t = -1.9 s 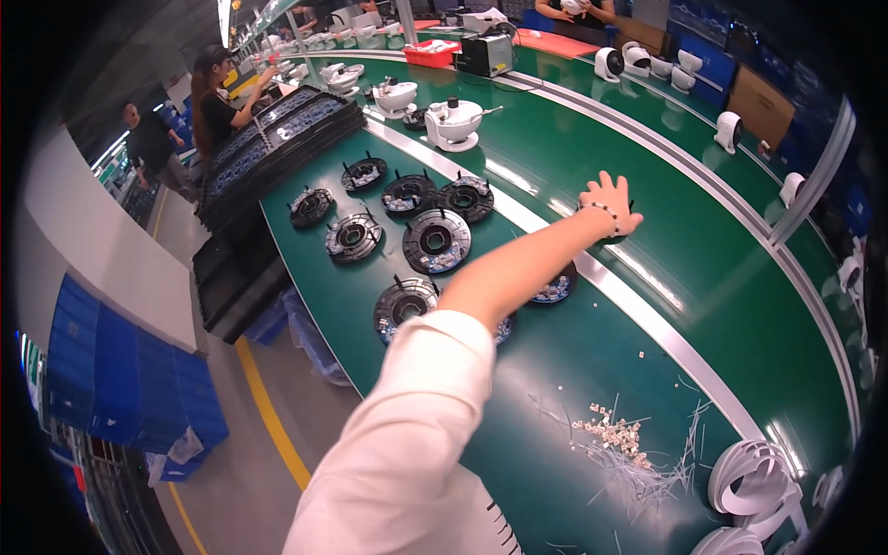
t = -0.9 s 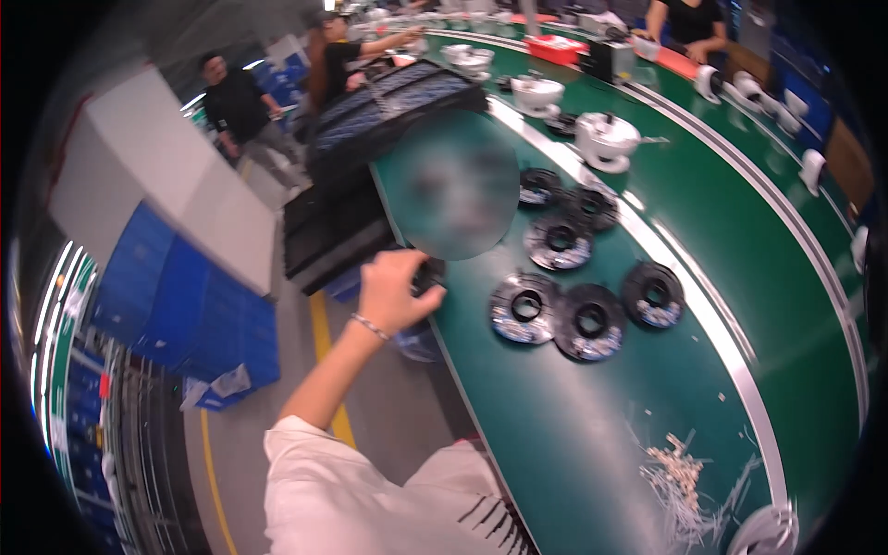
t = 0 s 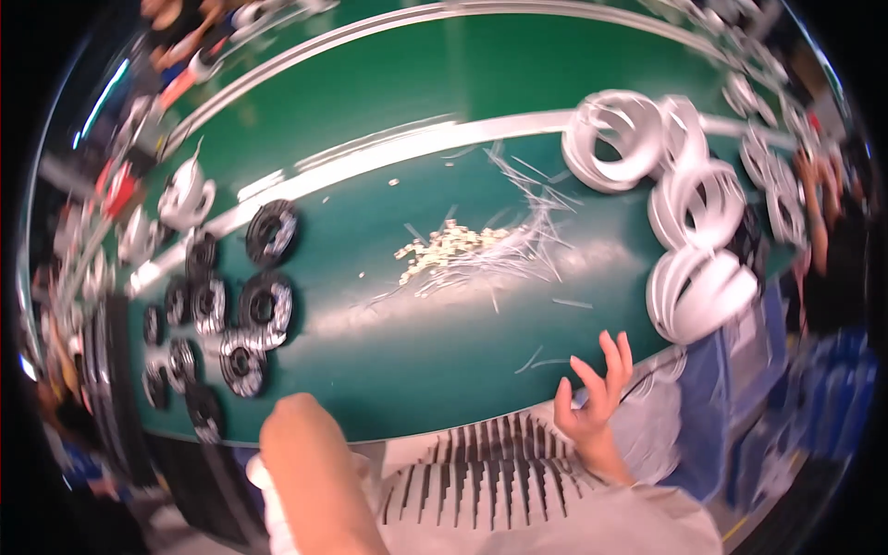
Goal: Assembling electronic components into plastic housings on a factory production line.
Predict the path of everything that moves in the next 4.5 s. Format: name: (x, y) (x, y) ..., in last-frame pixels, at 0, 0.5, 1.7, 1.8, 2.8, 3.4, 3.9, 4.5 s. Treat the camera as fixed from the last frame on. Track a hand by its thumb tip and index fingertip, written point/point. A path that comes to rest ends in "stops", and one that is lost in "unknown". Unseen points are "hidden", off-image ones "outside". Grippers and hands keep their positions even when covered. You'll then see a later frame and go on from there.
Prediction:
stack of white plastic rings: hidden (648, 380) (741, 437) (727, 424) (632, 238) (637, 223) (629, 220) (629, 220)
right hand: (568, 381)/(574, 360) (644, 428)/(655, 420) (742, 481)/(758, 413) (744, 459)/(748, 395) (671, 264)/(641, 236) (638, 297)/(646, 272) (699, 388)/(739, 369) (634, 374)/(667, 358)

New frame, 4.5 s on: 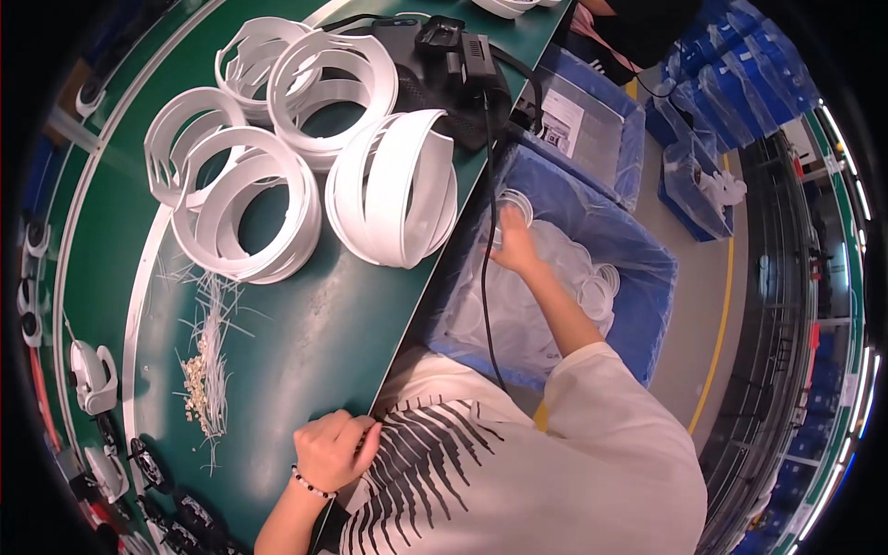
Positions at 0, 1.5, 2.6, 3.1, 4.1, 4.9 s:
stack of white plastic rings: (513, 210) (365, 340) (330, 308) (312, 324) stops
black disc with circuit board: (115, 449) (115, 449) (111, 340) (113, 329) (212, 462) (212, 462)
white plastic ring housing: hidden hidden hidden (312, 417) (285, 454) (285, 454)
left hand: (373, 426)/(366, 429) (407, 471)/(301, 481) (123, 333)/(113, 328) (112, 325)/(108, 319) outside (281, 533)/(255, 531)
right hand: (487, 251)/(506, 209) (426, 342)/(363, 299) (368, 355)/(359, 349) (391, 491)/(386, 495) outside (338, 532)/(282, 533)

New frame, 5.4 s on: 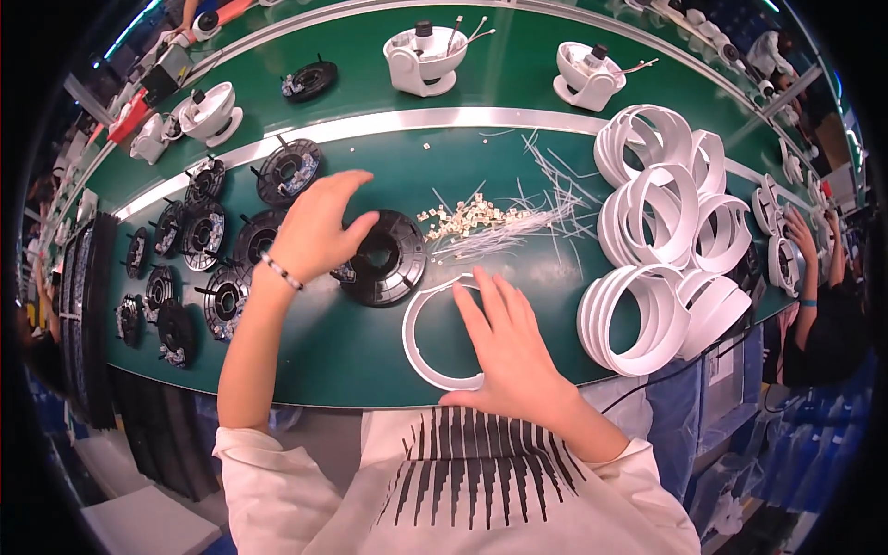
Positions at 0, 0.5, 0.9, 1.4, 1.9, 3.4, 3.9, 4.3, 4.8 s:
black disc with circuit board: (379, 258) (374, 213) (384, 238) (375, 245) (380, 249) (381, 274) (380, 271) (386, 271) (395, 175)
white plastic ring housing: (455, 333) (481, 232) (401, 233) (392, 244) (394, 251) (389, 276) (385, 276) (389, 273) (398, 175)
left hand: (365, 219)/(367, 181) (362, 226)/(354, 200) (341, 231)/(399, 204) (320, 216)/(382, 198) (331, 205)/(386, 197) (308, 210)/(398, 215) (322, 224)/(390, 222) (333, 225)/(394, 223) (353, 133)/(382, 138)
right hand: (454, 393)/(459, 288) (453, 302)/(540, 187) (388, 306)/(453, 162) (375, 315)/(444, 178) (381, 322)/(429, 174) (403, 341)/(400, 200) (399, 337)/(406, 200) (392, 331)/(425, 201) (445, 350)/(479, 268)

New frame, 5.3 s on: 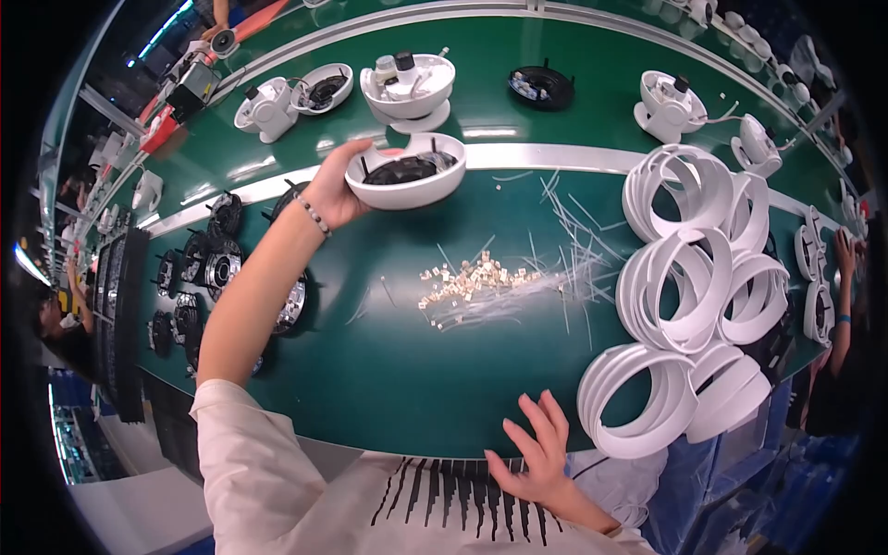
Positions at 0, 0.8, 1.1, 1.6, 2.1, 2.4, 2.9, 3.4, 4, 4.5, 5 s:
black disc with circuit board: (407, 172) (468, 373) (459, 382) (441, 414) (444, 403) (455, 411) (447, 411) (464, 411) (484, 444) (453, 446) (470, 376)
white plastic ring housing: (407, 173) (474, 376) (467, 386) (439, 398) (448, 374) (462, 381) (452, 412) (467, 415) (485, 422) (455, 425) (482, 350)
black disc with circuit board: (541, 86) (541, 86) (541, 86) (541, 86) (541, 86) (541, 86) (639, 96) (707, 87) (390, 217) (394, 225) (394, 225)
left hand: (369, 142)/(403, 153) (458, 309)/(499, 335) (446, 328)/(483, 350) (440, 345)/(466, 362) (435, 416)/(416, 324) (431, 413)/(420, 333) (635, 109)/(642, 109) (670, 105)/(674, 97) (380, 256)/(377, 230) unknown
right hand: (492, 452)/(506, 424) (486, 413)/(482, 399) (469, 425)/(477, 391) (445, 438)/(469, 385) (455, 412)/(502, 346) (457, 411)/(502, 361) (454, 449)/(482, 418) (471, 447)/(493, 417) (492, 467)/(547, 416) (463, 464)/(511, 422) (462, 383)/(521, 342)

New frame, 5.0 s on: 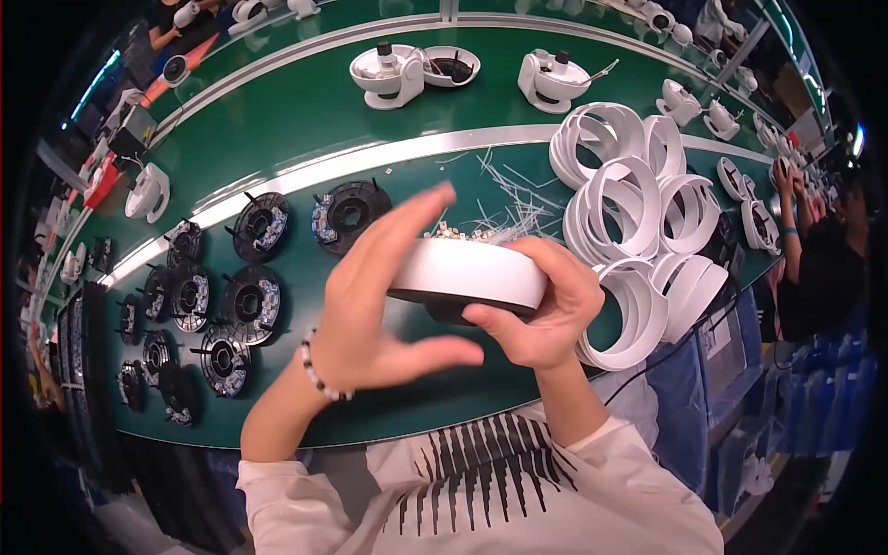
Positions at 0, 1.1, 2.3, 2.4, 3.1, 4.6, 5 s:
black disc with circuit board: (461, 302) (463, 301) (443, 310) (442, 308) (396, 98) (505, 99) (505, 99)
white plastic ring housing: (465, 275) (463, 278) (441, 287) (440, 284) (393, 98) (505, 99) (505, 99)
black disc with circuit board: (351, 218) (351, 218) (351, 218) (351, 218) (351, 218) (359, 195) (368, 202)
white plastic ring housing: hidden hidden hidden hidden (622, 319) (615, 300) (597, 293)
left hand: (453, 394)/(452, 268) (454, 328)/(437, 232) (445, 322)/(409, 244) (435, 313)/(401, 238) (402, 119)/(395, 105) (340, 185)/(335, 180) (347, 190)/(344, 187)
right hand: (455, 313)/(496, 256) (459, 320)/(458, 246) (435, 331)/(482, 237) (439, 336)/(496, 224) (591, 389)/(607, 361) (583, 353)/(600, 353) (575, 348)/(598, 343)

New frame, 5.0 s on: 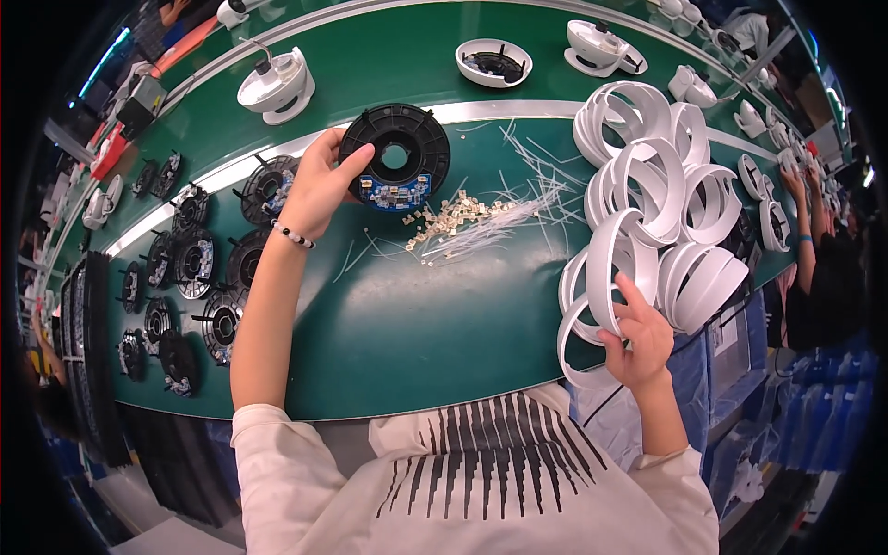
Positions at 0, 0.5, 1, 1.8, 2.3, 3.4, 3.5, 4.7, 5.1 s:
black disc with circuit board: (394, 157) (403, 160) (404, 157) (391, 142) (402, 153) (415, 240) (418, 245) (412, 248) (401, 231)
white plastic ring housing: (622, 272) (648, 300) (628, 191) (455, 323) (479, 277) (433, 245) (435, 250) (425, 252) (413, 230)
white plastic ring housing: (594, 340) (611, 394) hidden hidden hidden hidden hidden hidden hidden
left hand: (372, 144)/(369, 142) (375, 150)/(372, 138) (375, 148)/(374, 134) (371, 158)/(384, 129) (404, 186)/(398, 147) (386, 170)/(448, 180) (381, 175)/(438, 183) (336, 159)/(452, 179) (344, 178)/(435, 170)
right hand: (594, 326)/(618, 323) (620, 352)/(635, 333) (613, 239)/(632, 230) (504, 379)/(486, 307) (463, 351)/(525, 218) (445, 329)/(465, 164) (450, 335)/(463, 170) (434, 337)/(456, 162) (405, 314)/(459, 146)

